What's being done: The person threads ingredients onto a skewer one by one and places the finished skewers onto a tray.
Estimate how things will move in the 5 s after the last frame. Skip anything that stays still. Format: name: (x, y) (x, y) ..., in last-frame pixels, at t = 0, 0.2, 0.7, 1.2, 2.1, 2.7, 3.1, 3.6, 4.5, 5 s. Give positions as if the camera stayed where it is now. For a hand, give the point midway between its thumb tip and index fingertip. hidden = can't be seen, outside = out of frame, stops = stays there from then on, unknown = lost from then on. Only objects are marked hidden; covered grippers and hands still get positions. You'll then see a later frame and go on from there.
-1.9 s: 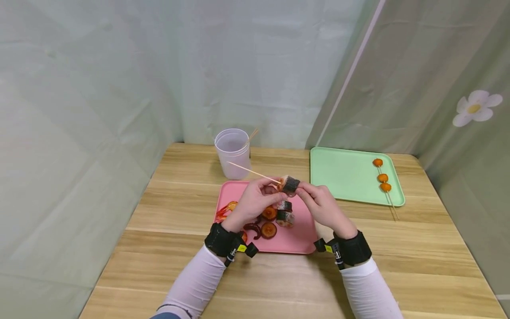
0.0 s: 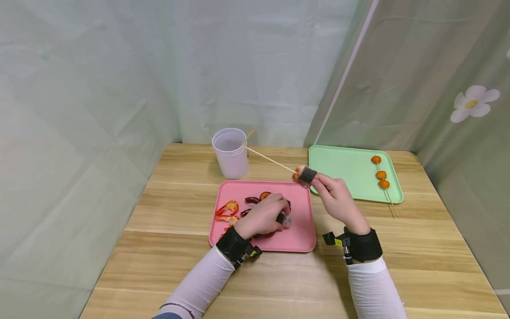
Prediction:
wooden skewer: (280, 164) (280, 164) (281, 164) (282, 165) (274, 174) (274, 174) (274, 174) (272, 175) (267, 179) (269, 178)
dark-skinned fish piece: (304, 176) (304, 176) (307, 176) (305, 177) (299, 183) (300, 184) (300, 184) (299, 184) (291, 185) (293, 184)
dark-skinned fish piece: (284, 220) (284, 222) (284, 200) (259, 172) (233, 158) (234, 159) (234, 160) (240, 160) (272, 176) (274, 175)
left hand: (277, 222) (278, 224) (281, 202) (258, 170) (224, 150) (225, 150) (226, 151) (235, 158) (268, 183) (270, 182)
right hand: (302, 183) (302, 183) (303, 182) (302, 184) (300, 191) (300, 192) (301, 192) (300, 192) (290, 193) (293, 191)

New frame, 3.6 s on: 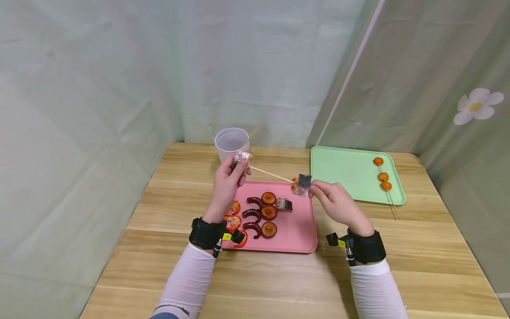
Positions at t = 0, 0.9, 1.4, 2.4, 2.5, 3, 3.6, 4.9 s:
wooden skewer: (275, 175) (270, 179) (272, 178) (286, 166) (286, 166) (286, 167) (286, 167) (281, 171)
dark-skinned fish piece: (301, 185) (293, 185) (295, 185) (313, 177) (313, 177) (312, 178) (312, 177) (308, 181)
dark-skinned fish piece: (243, 160) (275, 176) (276, 176) (293, 168) (294, 168) (292, 169) (292, 169) (288, 173)
dark-skinned fish piece: (284, 205) (284, 205) (284, 205) (284, 205) (288, 205) (287, 205) (287, 208) (242, 156)
left hand: (238, 158) (271, 183) (273, 182) (281, 199) (281, 200) (278, 203) (278, 206) (231, 157)
right hand: (302, 193) (293, 193) (295, 192) (312, 185) (312, 185) (311, 186) (311, 186) (308, 189)

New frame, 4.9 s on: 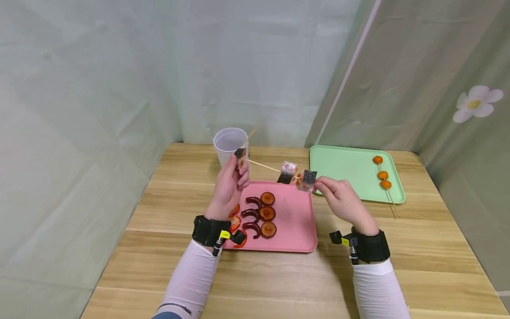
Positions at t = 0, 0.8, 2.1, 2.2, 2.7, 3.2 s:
wooden skewer: (280, 171) (279, 173) (283, 181) stops
dark-skinned fish piece: (307, 181) (307, 181) (296, 183) stops
dark-skinned fish piece: (287, 173) (288, 176) (280, 180) stops
dark-skinned fish piece: (240, 156) (242, 157) (268, 174) (267, 174) (265, 174) (266, 178)
left hand: (229, 157) (232, 157) (268, 174) (267, 175) (264, 175) (267, 181)
right hand: (307, 188) (307, 189) (299, 189) (298, 190) stops

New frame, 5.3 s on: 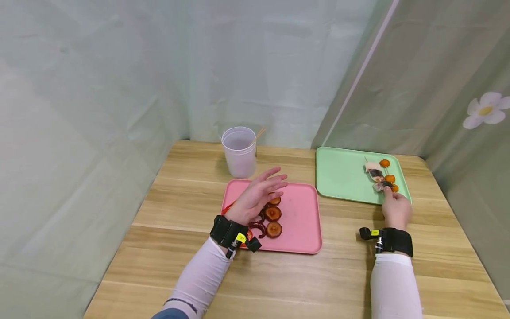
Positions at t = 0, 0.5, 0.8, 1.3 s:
right hand: (380, 194) (380, 196) (381, 199) (384, 204)

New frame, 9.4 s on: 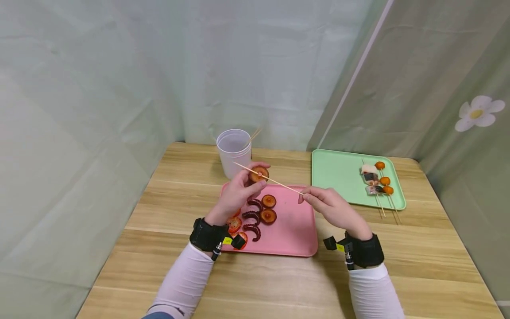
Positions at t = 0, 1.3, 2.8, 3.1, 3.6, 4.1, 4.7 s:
wooden skewer: (275, 182) (263, 171) (279, 160) (280, 167) (281, 180) stops
round brown mushroom: (259, 175) (280, 182) (298, 175) (301, 180) (307, 188) (307, 190) (304, 191)
round brown mushroom: (268, 216) (268, 216) (262, 192) (248, 173) (242, 170) (242, 171) (248, 174)
left hand: (257, 173) (273, 191) (262, 194) (248, 172) (241, 169) (242, 172) (246, 176)
right hand: (295, 200) (282, 193) (298, 186) (302, 190) (310, 195) (310, 197) (308, 199)

